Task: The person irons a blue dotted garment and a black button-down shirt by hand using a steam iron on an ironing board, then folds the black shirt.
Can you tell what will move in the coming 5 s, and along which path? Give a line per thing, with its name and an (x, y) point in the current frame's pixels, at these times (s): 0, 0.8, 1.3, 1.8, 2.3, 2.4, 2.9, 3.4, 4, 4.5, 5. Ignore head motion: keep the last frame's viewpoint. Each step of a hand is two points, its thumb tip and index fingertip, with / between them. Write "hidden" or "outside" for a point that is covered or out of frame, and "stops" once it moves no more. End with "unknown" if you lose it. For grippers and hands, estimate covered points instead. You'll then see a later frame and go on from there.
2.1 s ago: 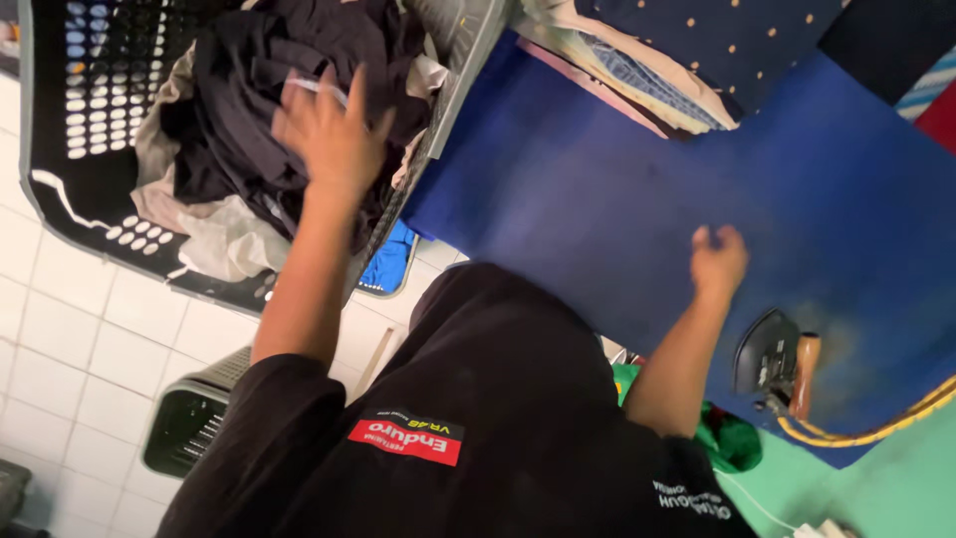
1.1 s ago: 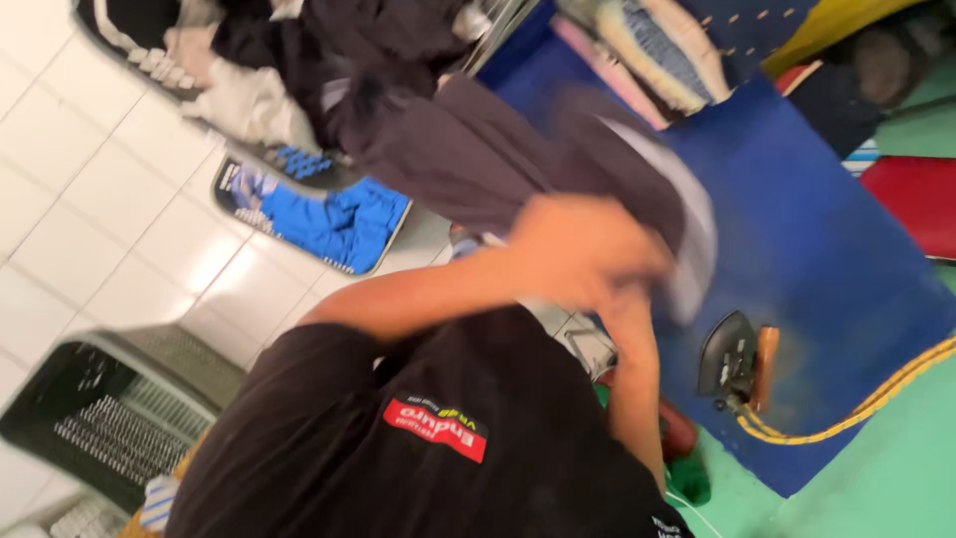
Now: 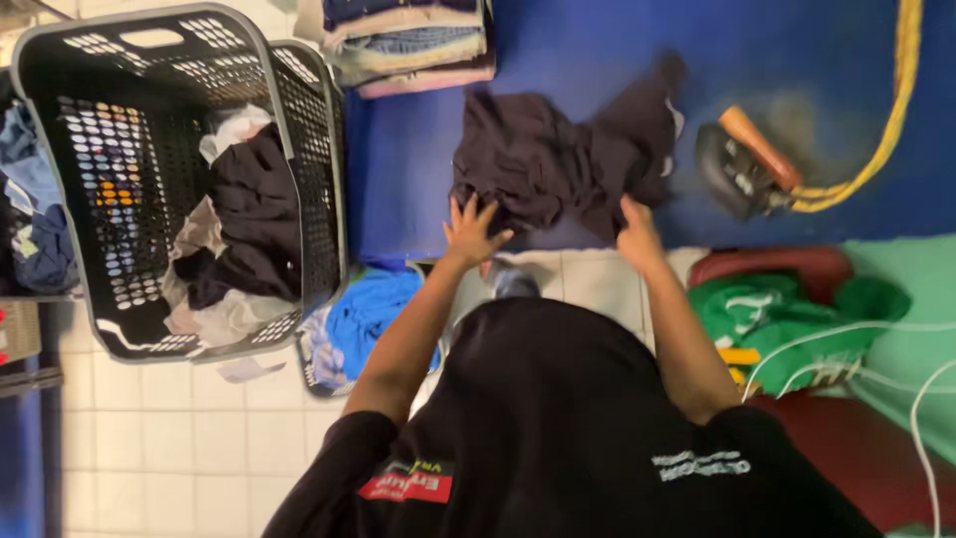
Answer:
black button-down shirt: (565, 157) (552, 230) (522, 163) (517, 158) (523, 167) (523, 173) (520, 176) (526, 177) (550, 204) (598, 228) (635, 223)
left hand: (501, 220)/(486, 173) (363, 184)/(374, 176) (438, 204)/(427, 179) (413, 164)/(402, 148) (459, 141)/(432, 98) (450, 136)/(417, 89) (453, 111)/(453, 95) (494, 113)/(490, 98) (472, 146)/(474, 142) (537, 201)/(533, 202) (606, 282)/(608, 266)
right hand: (626, 221)/(628, 189) (824, 157)/(790, 164) (572, 204)/(593, 168) (604, 173)/(619, 146) (650, 195)/(661, 179) (646, 203)/(659, 188) (672, 190)/(692, 181) (602, 190)/(598, 178) (535, 180)/(522, 145) (661, 211)/(671, 195) (609, 256)/(607, 231)

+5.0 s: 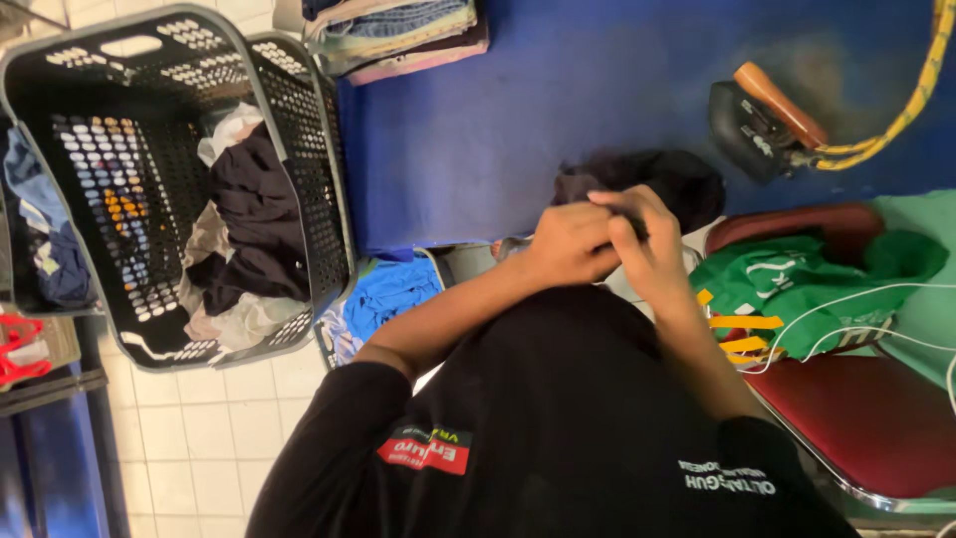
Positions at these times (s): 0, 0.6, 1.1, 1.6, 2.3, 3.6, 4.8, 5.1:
black button-down shirt: (642, 182) (739, 223) (698, 213) (622, 197) (605, 271) (636, 227) (528, 137) (530, 137)
left hand: (624, 248)/(623, 232) (581, 130)/(571, 126) (575, 234)/(594, 156) (580, 166)/(566, 166) (552, 283)/(548, 249) (435, 229)/(424, 207) (462, 126)/(447, 109) (457, 129)/(448, 123)
right hand: (620, 220)/(618, 197) outside outside (675, 225)/(721, 205) (569, 191)/(589, 158) (765, 210)/(858, 178) (617, 58)/(609, 34) (623, 60)/(622, 46)

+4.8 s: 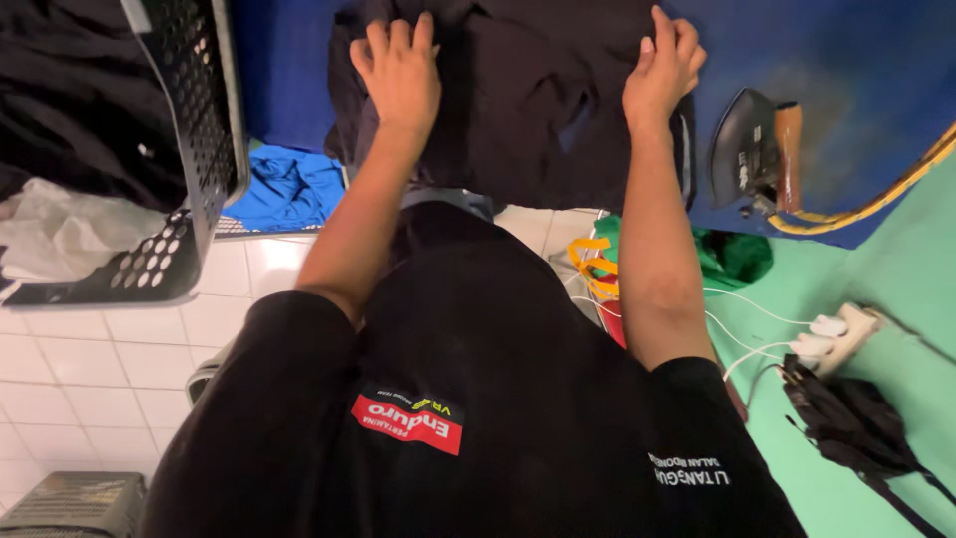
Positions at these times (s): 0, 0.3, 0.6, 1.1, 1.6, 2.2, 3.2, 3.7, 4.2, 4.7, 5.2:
black button-down shirt: (515, 97) (520, 103) (544, 118) (515, 136) (530, 160) (528, 159) (493, 159) (501, 154) (489, 164) (465, 147) (465, 146)
left hand: (436, 41)/(424, 8) (434, 54)/(425, 41) (448, 11)/(424, 17) (493, 135)/(485, 134) (500, 150)/(489, 126) (447, 102)/(434, 69) (416, 127)/(397, 123) (456, 139)/(441, 134) (473, 170)/(466, 163) (520, 174)/(515, 177) (502, 175)/(501, 167)
right hand: (650, 42)/(660, 9) (652, 47)/(662, 32) (721, 62)/(725, 56) (567, 163)/(570, 146) (584, 170)/(589, 160) (579, 182)/(588, 174) (539, 207)/(537, 205) (569, 152)/(569, 153) (515, 208)/(512, 195) (534, 169)/(536, 150) (523, 181)/(518, 160)

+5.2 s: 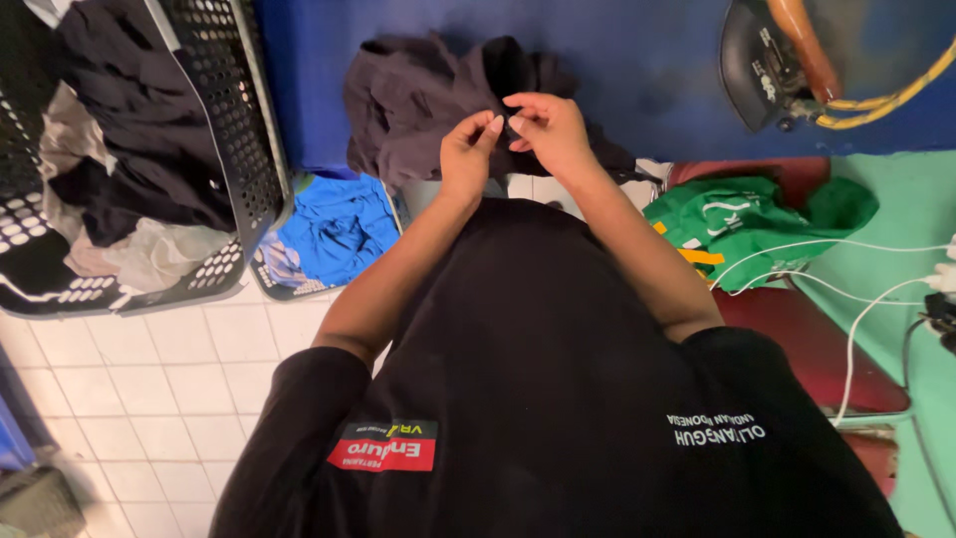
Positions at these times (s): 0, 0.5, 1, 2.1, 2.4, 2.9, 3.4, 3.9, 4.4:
black button-down shirt: (456, 102) (460, 107) (455, 101) (455, 117) (457, 118) (467, 116) (456, 114) (460, 110) (453, 121)
left hand: (498, 122)/(499, 118) (505, 137)/(506, 133) (514, 150)/(511, 149) (526, 147)/(530, 141) (526, 146)/(527, 147) (508, 147)/(510, 154) (487, 133)/(494, 140) (510, 137)/(512, 136) (518, 136)/(522, 144)
right hand: (515, 119)/(507, 101) (517, 137)/(510, 117) (526, 143)/(523, 97) (535, 138)/(504, 129) (537, 140)/(510, 130) (520, 138)/(499, 130) (508, 140)/(491, 124) (530, 136)/(513, 132) (532, 137)/(527, 134)

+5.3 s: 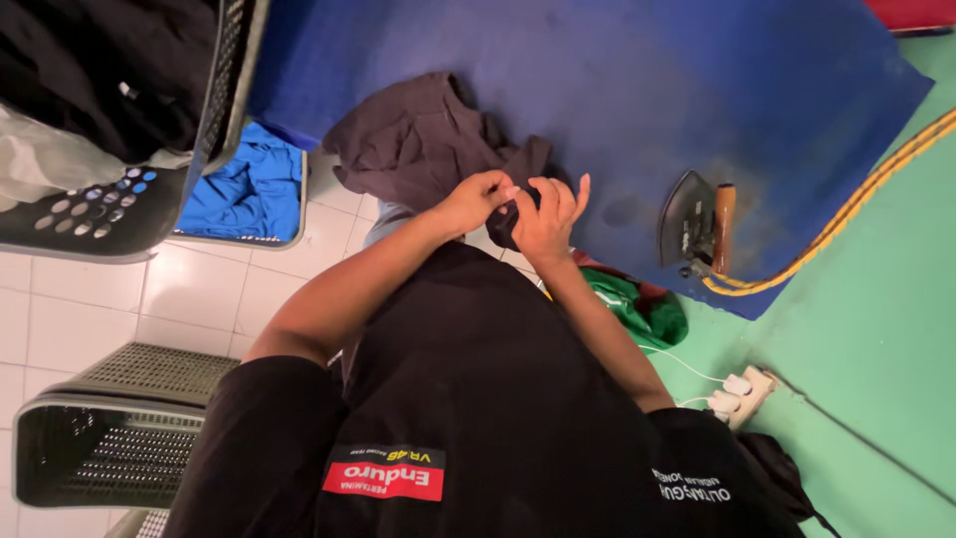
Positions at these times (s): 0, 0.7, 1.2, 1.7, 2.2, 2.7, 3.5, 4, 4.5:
black button-down shirt: (433, 149) (461, 156) (477, 156) (469, 168) (453, 167) (502, 197) (574, 251) (637, 298) (550, 148)
left hand: (513, 191)/(508, 199) (500, 166)/(498, 178) (467, 144)/(468, 147) (466, 145)/(465, 111) (461, 142)/(450, 112) (462, 148)/(453, 143) (475, 161)/(481, 165) (500, 220)/(483, 201) (491, 7)/outside
right hand: (520, 197)/(519, 193) (536, 203)/(555, 207) (499, 199)/(522, 190) (514, 211)/(535, 190) (519, 212)/(534, 199) (587, 232)/(603, 204) (647, 303)/(684, 293) (740, 359)/(807, 357) (678, 141)/(702, 118)

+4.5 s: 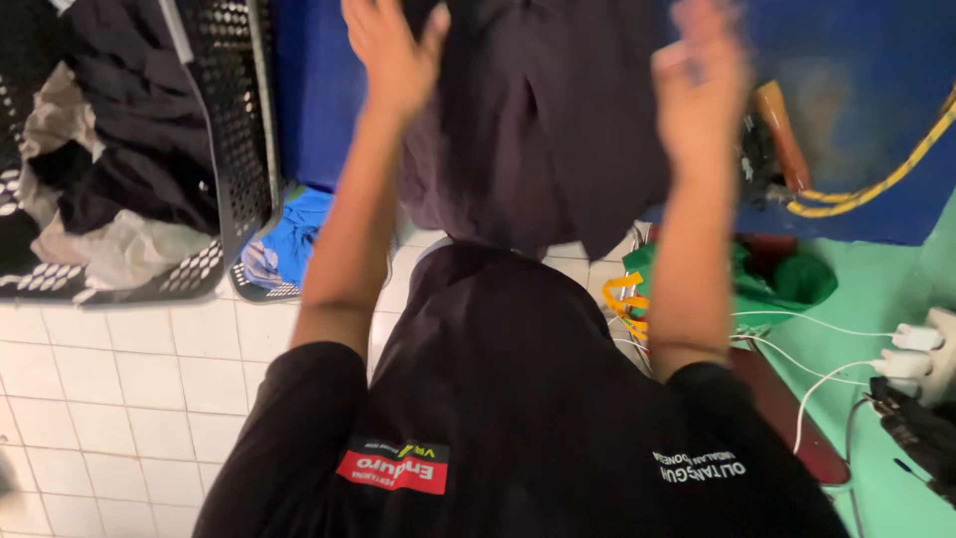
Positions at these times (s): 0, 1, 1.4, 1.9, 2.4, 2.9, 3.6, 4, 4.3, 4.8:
black button-down shirt: (535, 120) (512, 78) (504, 80) (514, 86) (523, 82) (530, 76) (514, 71) (519, 72) (515, 77) (508, 86)
left hand: (439, 20)/outside (434, 118)/(410, 90) (415, 132)/(390, 102) (586, 84)/(597, 46) (573, 49)/(574, 42) (532, 116)/(539, 100) (501, 83)/(489, 56) (498, 83)/(491, 58) (499, 85)/(484, 65) (489, 70)/(485, 65)
right hand: (664, 58)/(683, 22) (581, 105)/(577, 97) (554, 131)/(580, 86) (601, 110)/(610, 90) (606, 117)/(618, 70) (644, 98)/(657, 59) (519, 65)/(513, 59) stops

